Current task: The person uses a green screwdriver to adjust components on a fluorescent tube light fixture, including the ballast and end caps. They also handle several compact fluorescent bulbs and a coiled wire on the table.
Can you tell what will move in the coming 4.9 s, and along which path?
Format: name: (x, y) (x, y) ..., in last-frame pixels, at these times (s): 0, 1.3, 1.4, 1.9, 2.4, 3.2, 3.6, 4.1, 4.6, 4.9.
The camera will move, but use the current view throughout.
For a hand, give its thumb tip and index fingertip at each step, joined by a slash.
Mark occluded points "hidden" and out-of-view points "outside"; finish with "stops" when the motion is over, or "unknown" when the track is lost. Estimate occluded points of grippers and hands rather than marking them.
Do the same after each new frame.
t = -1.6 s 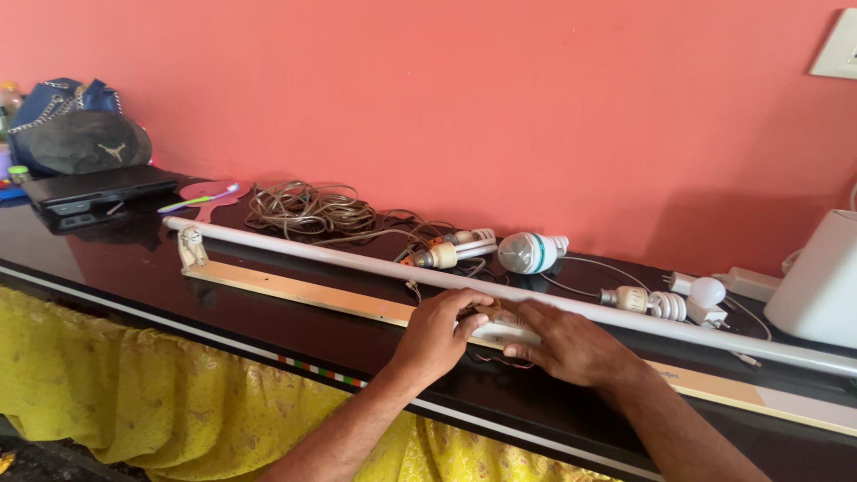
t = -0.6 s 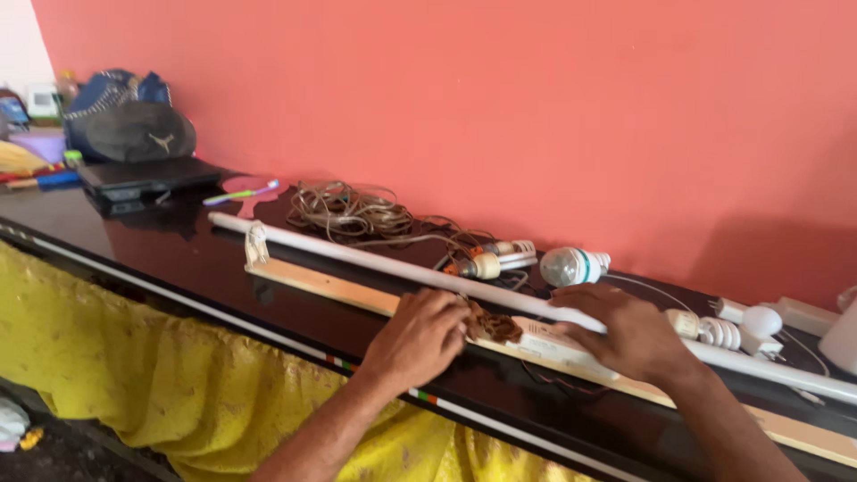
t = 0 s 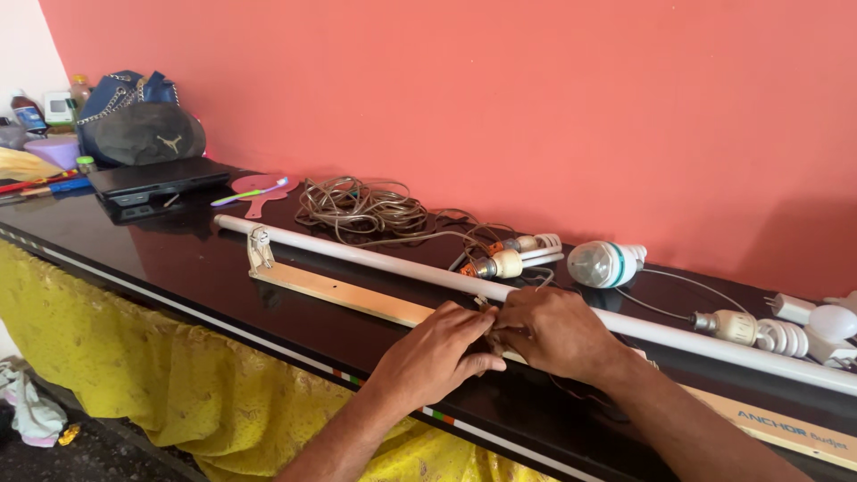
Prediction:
small brown cleaning rag: (493, 335) (464, 321) (463, 321) (460, 342) (480, 351) (461, 344) (407, 328) (435, 334) (425, 338) (426, 326)
left hand: (501, 366)/(491, 312) (442, 346)/(464, 329) (445, 343)/(460, 329) (458, 345)/(471, 333) (478, 342)/(494, 335) (455, 337)/(473, 324) (409, 320)/(412, 326) (430, 330)/(428, 333) (426, 332)/(430, 331) (436, 333)/(429, 328)
right hand: (502, 340)/(501, 328) (528, 325)/(511, 329) (529, 324)/(510, 330) (528, 326)/(507, 330) (511, 357)/(501, 328) stops

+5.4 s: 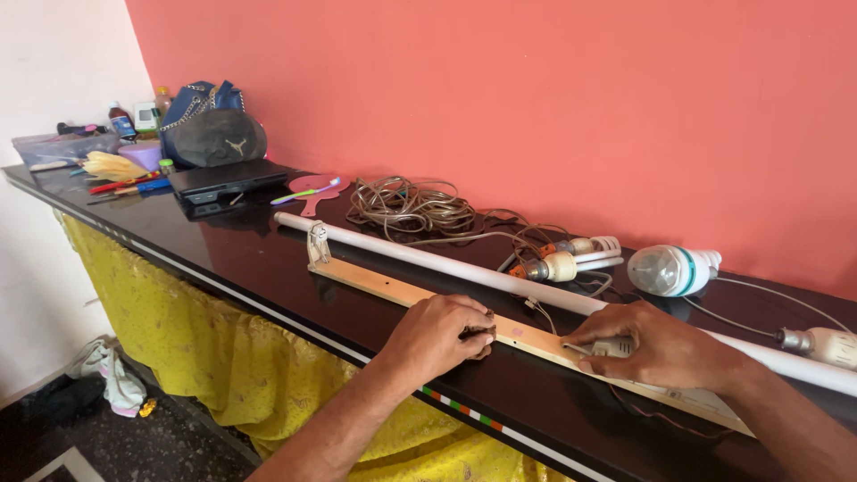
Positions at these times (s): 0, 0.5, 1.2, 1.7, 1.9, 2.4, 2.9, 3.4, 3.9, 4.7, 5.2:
small brown cleaning rag: (478, 340) (483, 343) (435, 310) (355, 284) (338, 277) (366, 289) (373, 298) (395, 307) (366, 282) (368, 279) (396, 309)
left hand: (488, 342)/(486, 326) (495, 334)/(488, 344) (436, 317)/(435, 310) (357, 276)/(358, 285) (341, 267)/(337, 279) (374, 276)/(369, 290) (374, 287)/(373, 297) (397, 301)/(397, 300) (365, 275)/(362, 281) (368, 272)/(364, 272) (398, 299)/(395, 312)
right hand: (578, 367)/(561, 338) (577, 368)/(559, 340) (583, 364)/(568, 342) (586, 367)/(572, 343) (588, 367)/(574, 342) (598, 363)/(608, 364) (565, 380)/(564, 345) (558, 376)/(562, 346) (566, 376)/(564, 345) stops

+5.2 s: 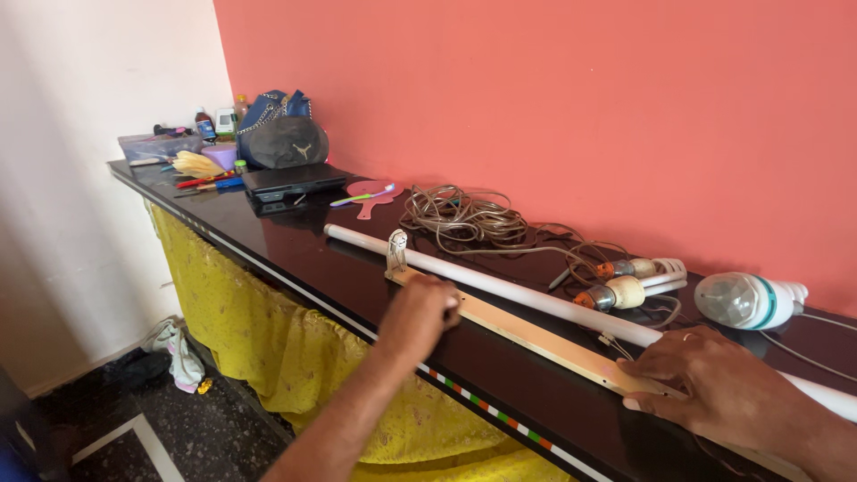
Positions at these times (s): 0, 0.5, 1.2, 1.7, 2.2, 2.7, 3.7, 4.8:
cream tube light fixture with ballast: (728, 428) (726, 430) (729, 431) (726, 428) (723, 429) (719, 431) (715, 425) (774, 443)
small brown cleaning rag: (451, 313) (414, 298) (413, 288) (410, 292) (481, 326) (575, 372) (523, 328) (683, 302)
left hand: (453, 304)/(450, 317) (417, 291)/(414, 294) (411, 287)/(412, 287) (417, 287)/(417, 283) (456, 302)/(457, 306) (580, 371)/(583, 358) (521, 320)/(526, 318) (664, 341)/(661, 306)
right hand: (628, 405)/(625, 368) (631, 408)/(630, 371) (631, 405)/(629, 370) (630, 408)/(627, 369) (628, 405)/(620, 368) (630, 409)/(623, 368) (619, 401)/(617, 363) (693, 316)/(704, 288)

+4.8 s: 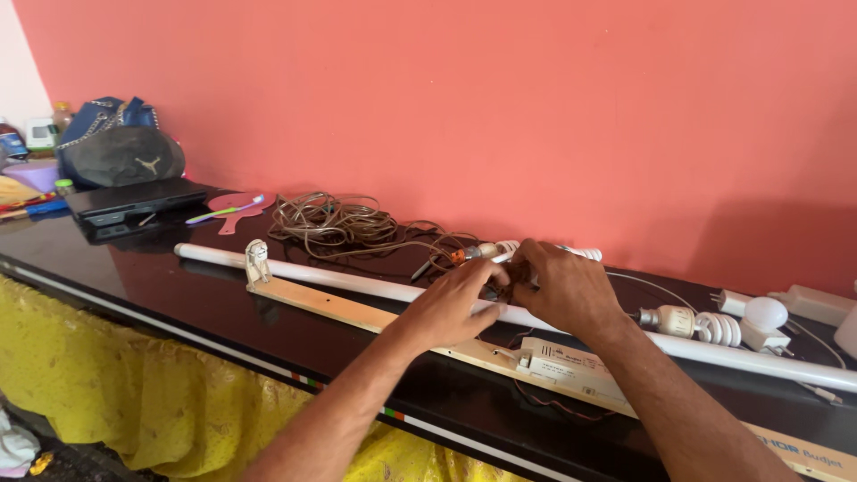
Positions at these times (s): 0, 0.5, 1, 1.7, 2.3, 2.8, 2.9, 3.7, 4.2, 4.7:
small brown cleaning rag: (513, 276) (525, 280) (525, 276) (522, 276) (600, 346) (587, 353) (588, 352) (526, 337) (488, 329) (466, 320)
left hand: (502, 309)/(498, 281) (485, 366)/(483, 336) (485, 359)/(482, 331) (483, 357)/(479, 323) (487, 357)/(482, 322) (486, 360)/(477, 324) (487, 358)/(479, 325) (418, 330)/(414, 289) (417, 331)/(412, 310) (415, 333)/(410, 313)
right hand: (521, 286)/(527, 262) (535, 291)/(539, 258) (534, 284)/(544, 253) (529, 280)/(517, 269) (606, 354)/(603, 328) (588, 361)/(584, 340) (589, 364)/(584, 346) (524, 350)/(512, 327) (485, 341)/(479, 329) (463, 331)/(460, 319)

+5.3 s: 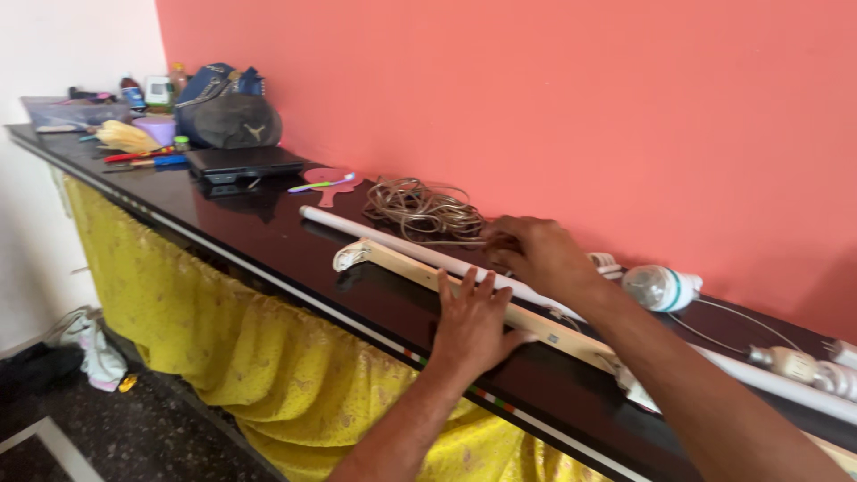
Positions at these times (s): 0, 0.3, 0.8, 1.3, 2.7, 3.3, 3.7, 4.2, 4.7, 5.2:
cream tube light fixture with ballast: (666, 388) (679, 384) (652, 376) (659, 381) (655, 385) (661, 389) (662, 387) (663, 385) (669, 389) (661, 387)
small brown cleaning rag: (498, 245) (415, 255) (377, 240) (380, 236) (380, 238) (383, 240) (386, 241) (384, 239) (387, 245) (501, 241)
left hand: (527, 337)/(503, 292) (526, 320)/(514, 279) (529, 315)/(518, 281) (527, 315)/(516, 281) (527, 319)/(515, 282) (526, 320)/(513, 282) (527, 320)/(514, 282) (530, 322)/(515, 284) (528, 322)/(514, 283) (529, 331)/(499, 296)
right hand: (497, 255)/(491, 239) (416, 256)/(408, 255) (382, 240)/(373, 238) (383, 244)/(375, 234) (398, 246)/(371, 241) (403, 249)/(371, 244) (406, 254)/(376, 246) (407, 251)/(376, 245) (408, 257)/(379, 254) (513, 267)/(492, 256)

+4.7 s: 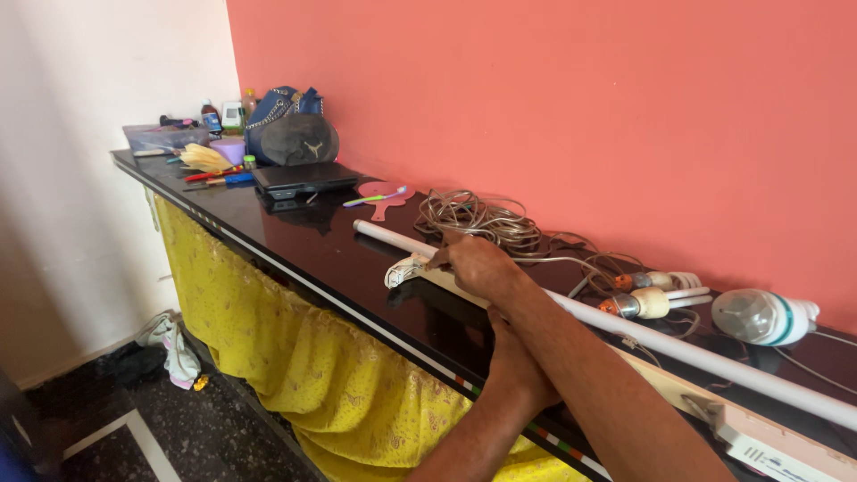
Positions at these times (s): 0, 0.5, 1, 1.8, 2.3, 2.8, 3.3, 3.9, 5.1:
cream tube light fixture with ballast: (774, 445) (761, 440) (757, 454) (759, 454) (761, 448) (761, 450) (763, 447) (770, 451) (791, 461)
small brown cleaning rag: (439, 258) (562, 258) (675, 379) outside outside outside outside outside outside
left hand: (593, 350)/(577, 305) (594, 359)/(560, 318) (580, 356)/(545, 311) (576, 358)/(546, 313) (602, 378)/(609, 338) (612, 365)/(609, 351) (617, 368)/(610, 359) (632, 403)/(630, 356) (641, 418)/(639, 370)
right hand: (461, 271)/(430, 267) (575, 287)/(551, 273) (713, 397)/(656, 382) outside/(855, 446) outside outside outside outside outside

